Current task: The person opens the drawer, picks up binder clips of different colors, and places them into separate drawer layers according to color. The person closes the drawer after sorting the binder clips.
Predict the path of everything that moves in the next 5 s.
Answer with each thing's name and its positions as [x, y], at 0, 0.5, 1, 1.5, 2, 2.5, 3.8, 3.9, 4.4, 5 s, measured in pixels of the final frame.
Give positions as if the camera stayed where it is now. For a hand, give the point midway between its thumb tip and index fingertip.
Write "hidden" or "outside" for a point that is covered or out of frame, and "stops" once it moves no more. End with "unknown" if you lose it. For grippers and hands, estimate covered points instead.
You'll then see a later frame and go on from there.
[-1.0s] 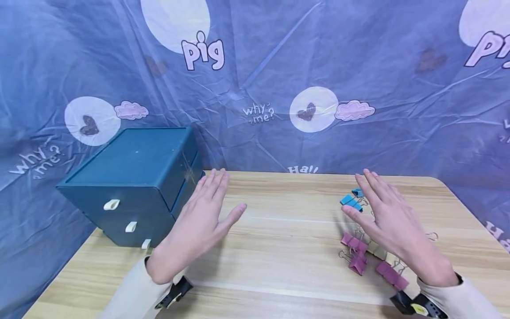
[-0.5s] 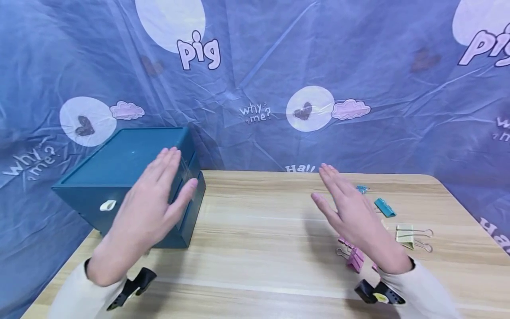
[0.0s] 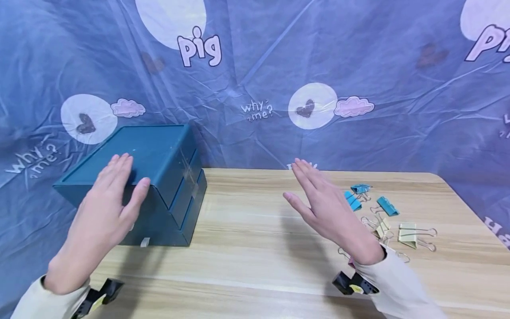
teal drawer with white pull tab: [86, 196] [86, 196] [86, 196] [86, 196] [86, 196] [86, 196] [86, 196] [128, 199] [130, 201] [137, 213]
left hand: [140, 169] [111, 175] [93, 179] [75, 179] [70, 181] [63, 182] [50, 188] [52, 188] [67, 188] [79, 195]
right hand: [295, 180] [282, 182] [263, 181] [244, 187] [226, 191] [208, 197] [150, 198] [146, 200] [147, 199] [159, 200]

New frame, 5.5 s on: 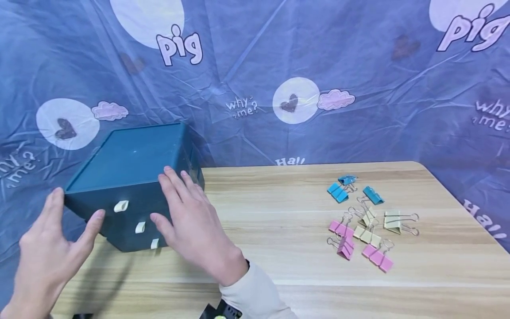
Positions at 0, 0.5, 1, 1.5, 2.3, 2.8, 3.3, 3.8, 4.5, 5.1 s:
teal three-drawer cabinet: [139, 179] [148, 176] [157, 174] [169, 171] [198, 166] [215, 164] [233, 162] [253, 161] [273, 161] [269, 160]
teal drawer with white pull tab: [122, 201] [135, 198] [150, 195] [163, 191] [194, 185] [212, 182] [231, 179] [253, 177] [274, 179] [272, 177]
left hand: [77, 198] [92, 199] [108, 198] [124, 195] [158, 188] [167, 181] [188, 178] [211, 174] [232, 177] [226, 171]

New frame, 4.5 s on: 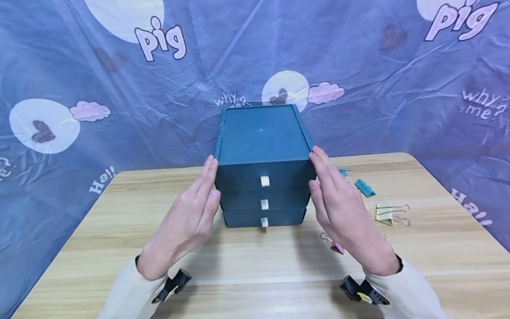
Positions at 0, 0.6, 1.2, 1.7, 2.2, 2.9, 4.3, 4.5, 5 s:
teal drawer with white pull tab: [265, 176] [263, 175] [267, 173] [267, 170] [267, 175] [273, 192] [275, 221] [276, 224] [274, 231]
left hand: [221, 176] [214, 170] [223, 149] [223, 140] stops
right hand: [318, 168] [309, 168] [264, 194] [257, 177] [256, 183] [261, 204] [271, 243] [271, 249] [265, 256]

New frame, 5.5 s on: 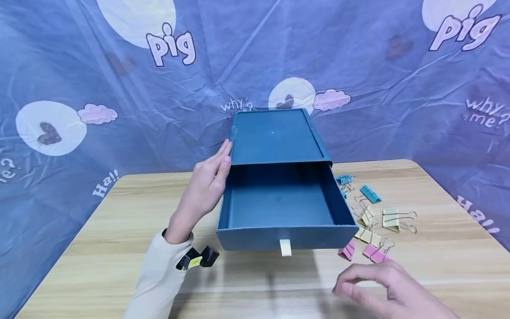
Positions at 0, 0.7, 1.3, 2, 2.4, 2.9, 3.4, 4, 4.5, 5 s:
pink binder clip: [377, 255] [377, 255] [378, 254] [382, 225] [377, 210] [370, 189] [354, 183] [324, 194] [313, 216] [306, 222]
right hand: [347, 292] [397, 236] [397, 242] [403, 211] [397, 194] [392, 172] [376, 162] [337, 174] [317, 199] [315, 207]

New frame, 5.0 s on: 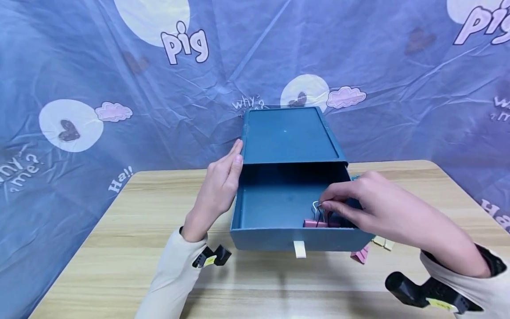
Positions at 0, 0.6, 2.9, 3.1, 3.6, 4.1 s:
right hand: [329, 208] [373, 183] unknown

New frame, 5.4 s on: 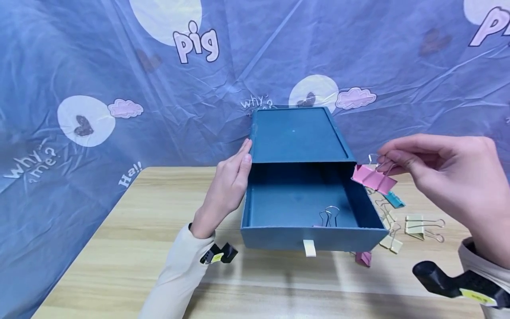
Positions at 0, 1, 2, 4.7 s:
pink binder clip: [374, 180] [333, 190] [316, 206] [313, 206]
right hand: [399, 152] [339, 166] [318, 185] unknown

